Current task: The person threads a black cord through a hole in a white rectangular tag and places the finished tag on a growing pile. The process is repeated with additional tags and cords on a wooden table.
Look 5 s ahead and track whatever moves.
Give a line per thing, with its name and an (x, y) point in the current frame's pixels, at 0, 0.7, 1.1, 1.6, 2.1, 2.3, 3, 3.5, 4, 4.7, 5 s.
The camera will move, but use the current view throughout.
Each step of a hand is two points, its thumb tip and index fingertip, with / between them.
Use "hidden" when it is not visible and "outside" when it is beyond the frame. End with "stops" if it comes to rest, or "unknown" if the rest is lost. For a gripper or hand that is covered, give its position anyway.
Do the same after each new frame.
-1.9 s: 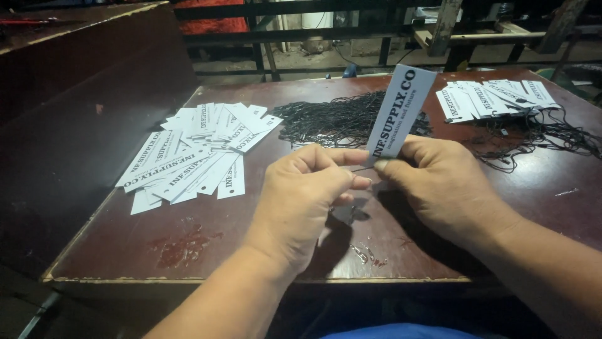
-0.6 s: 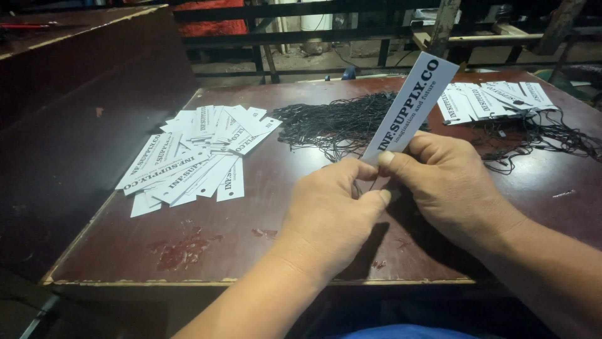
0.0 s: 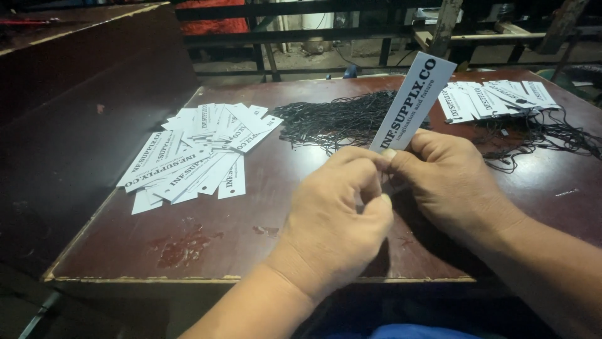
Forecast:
white printed tag: (412, 106) (414, 105) (419, 102) (428, 97) (461, 88) (460, 90) (482, 91) (526, 82) (526, 77) (534, 73) (520, 86)
thin black cord: (384, 179) (375, 172) (374, 170) (373, 169) (372, 161) (375, 155) (384, 157) (415, 153) (452, 154) (475, 152) (477, 149)
left hand: (376, 199)/(369, 211) (370, 189)/(356, 203) (368, 184)/(363, 175) (354, 185)/(350, 200) (347, 174)/(340, 187) (342, 167)/(337, 182) (343, 170)/(341, 190) (348, 177)/(344, 195) (360, 185)/(354, 201) (359, 183)/(354, 200) (355, 181)/(352, 200)
right hand: (380, 157)/(369, 155) (387, 149)/(374, 158) (390, 145)/(378, 159) (397, 139)/(386, 150) (419, 126)/(413, 129) (419, 129)/(412, 128) (437, 134)/(447, 124) (490, 119)/(499, 116) (498, 116)/(506, 113) (537, 94)/(552, 91) (532, 104)/(535, 92)

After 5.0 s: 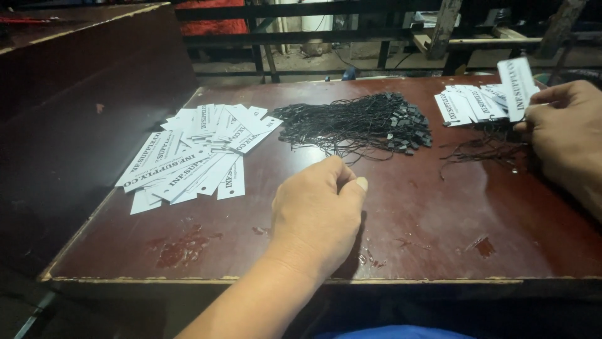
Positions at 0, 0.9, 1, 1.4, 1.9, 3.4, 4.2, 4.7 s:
white printed tag: (518, 89) (502, 97) stops
right hand: (530, 108)/(533, 96) (505, 119)/(516, 105) (501, 117)/(516, 106) (498, 112)/(504, 87) (412, 171)/(415, 141) (421, 163)/(412, 156) (423, 162)/(414, 158) (423, 161)/(432, 166)

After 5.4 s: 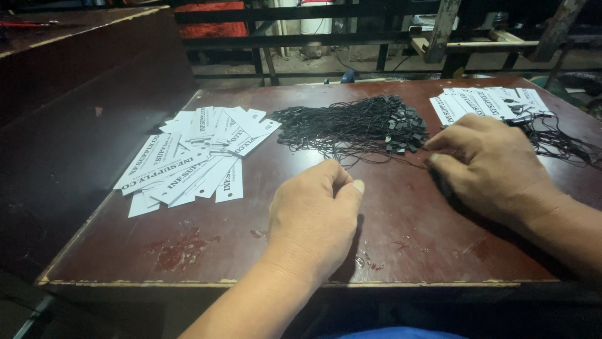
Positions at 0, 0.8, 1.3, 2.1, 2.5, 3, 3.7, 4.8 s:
left hand: (353, 184)/(351, 204) (352, 184)/(351, 206) (352, 184)/(351, 207) (353, 184)/(350, 206) (353, 184)/(350, 207) (372, 181)/(358, 160) (363, 183)/(344, 166) (364, 183)/(345, 148)
right hand: (431, 158)/(430, 149) (429, 165)/(439, 168) (441, 166)/(438, 166) (423, 173)/(424, 170) (419, 175)/(412, 171) (420, 174)/(420, 172) (422, 173)/(422, 172) (422, 174)/(425, 175)

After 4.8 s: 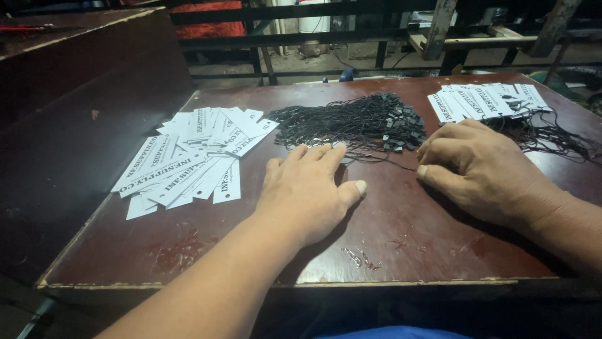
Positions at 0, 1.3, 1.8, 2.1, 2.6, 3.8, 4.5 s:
left hand: (361, 181)/(343, 146) (362, 181)/(345, 164) (362, 182)/(343, 166) (361, 181)/(344, 162) (362, 182)/(344, 163) stops
right hand: (420, 171)/(423, 173) (414, 178)/(396, 161) (414, 176)/(409, 174) (415, 177)/(416, 175) (415, 177)/(420, 172) (415, 179)/(399, 167) (414, 183)/(395, 161)

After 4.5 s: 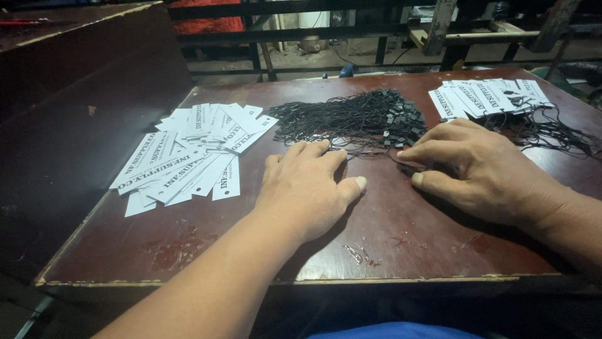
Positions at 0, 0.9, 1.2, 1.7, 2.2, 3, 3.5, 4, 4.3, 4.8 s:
white printed tag: (161, 174) (161, 174) (161, 174) (161, 174) (161, 174) (160, 174) (160, 173) (183, 165) (202, 162) (285, 162)
left hand: (361, 178)/(344, 163) (362, 178)/(343, 168) (362, 178)/(343, 168) (360, 177)/(340, 159) (353, 173)/(336, 149) (177, 149)/(173, 131) (180, 159)/(174, 163) (201, 154)/(190, 153) (215, 147)/(217, 146) (292, 147)/(296, 150)
right hand: (416, 179)/(396, 157) (412, 173)/(399, 156) (404, 168)/(399, 163) (419, 140)/(419, 150) (424, 141)/(418, 139) (408, 161)/(398, 158) (410, 159)/(398, 157) (409, 156)/(402, 158) (412, 150)/(409, 156) (412, 155)/(399, 154)

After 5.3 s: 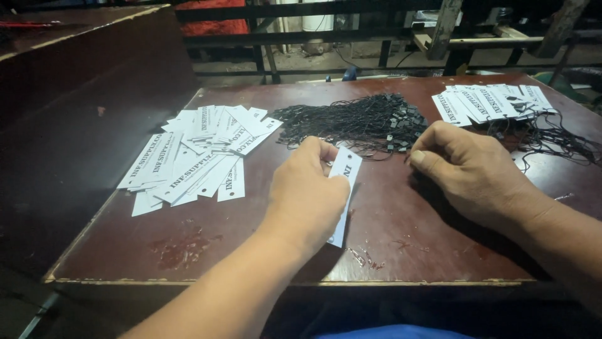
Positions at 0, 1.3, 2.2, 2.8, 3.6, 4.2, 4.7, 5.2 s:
left hand: (327, 185)/(342, 168) (334, 188)/(343, 150) (337, 187)/(344, 150) (338, 189)/(344, 149) (338, 188)/(346, 150) (338, 188)/(346, 151) (338, 188)/(346, 151) (341, 187)/(345, 157)
right hand: (415, 155)/(414, 163) (415, 159)/(408, 157) (414, 152)/(408, 157) (417, 159)/(415, 155) (420, 161)/(408, 149) (420, 144)/(417, 156) (418, 143)/(423, 170) (417, 154)/(416, 160)

